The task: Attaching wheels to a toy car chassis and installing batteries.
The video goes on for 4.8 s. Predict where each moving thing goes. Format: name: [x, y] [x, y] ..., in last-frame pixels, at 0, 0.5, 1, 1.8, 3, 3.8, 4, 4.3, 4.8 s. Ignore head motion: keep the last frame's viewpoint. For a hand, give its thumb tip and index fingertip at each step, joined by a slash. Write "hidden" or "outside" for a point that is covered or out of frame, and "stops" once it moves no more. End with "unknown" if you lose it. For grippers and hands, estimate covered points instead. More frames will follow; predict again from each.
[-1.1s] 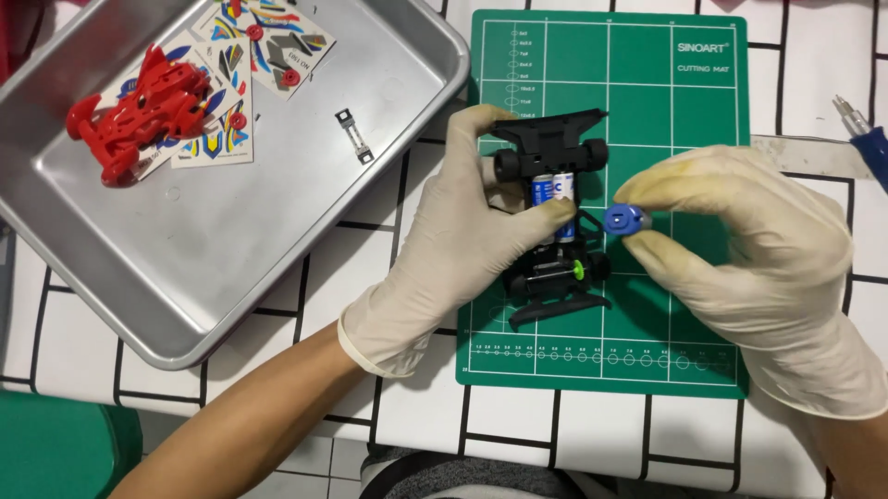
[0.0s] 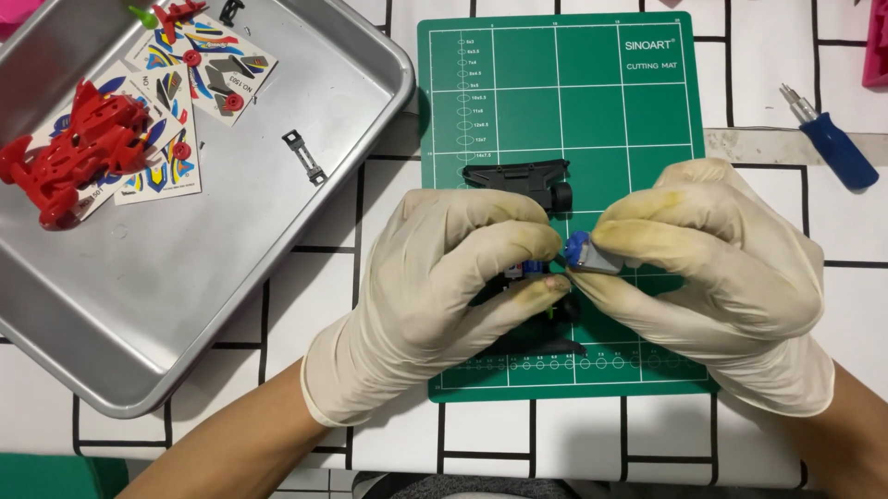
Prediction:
small silver motor with blue cap: [591, 252] [585, 263] [585, 258] [579, 254] [572, 253] [568, 240] stops
left hand: [567, 279]/[551, 235] [561, 264]/[558, 238] [559, 260]/[555, 243] [535, 238]/[535, 228] [555, 267]/[551, 233] [551, 262]/[549, 202] [554, 256]/[552, 221] [552, 257]/[553, 223] [549, 263]/[547, 225]
right hand: [564, 242]/[602, 231] [556, 253]/[591, 243] [558, 254]/[590, 239] [552, 253]/[584, 230] [551, 255]/[587, 241] [560, 235]/[588, 216] [560, 240]/[587, 210] [560, 242]/[583, 209] [562, 250]/[577, 208]

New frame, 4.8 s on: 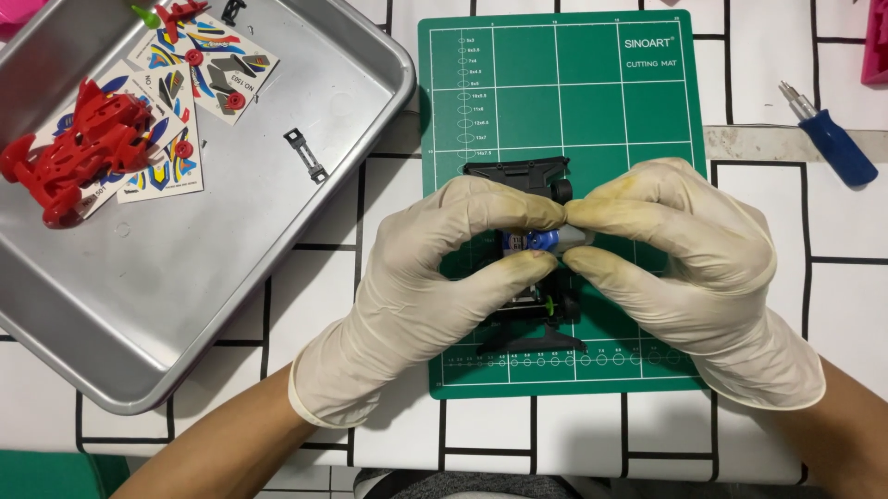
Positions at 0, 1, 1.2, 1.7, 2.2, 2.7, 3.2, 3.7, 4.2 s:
small silver motor with blue cap: [563, 238] [551, 237] [553, 238] [549, 249] [524, 280] [520, 291] stops
left hand: [549, 258]/[548, 220] [522, 218]/[534, 208] [517, 218]/[528, 200] [502, 209]/[520, 197] [506, 214]/[518, 198] [512, 228]/[516, 221] [512, 262]/[513, 248] [508, 298]/[511, 271] [509, 295]/[513, 280]
right hand: [562, 247]/[577, 204] [553, 242]/[563, 227] [563, 240]/[566, 226] [561, 249]/[565, 233] [532, 282]/[533, 265] [523, 293]/[521, 294] [521, 297]/[518, 298] [522, 294]/[521, 298] [523, 289]/[519, 295]

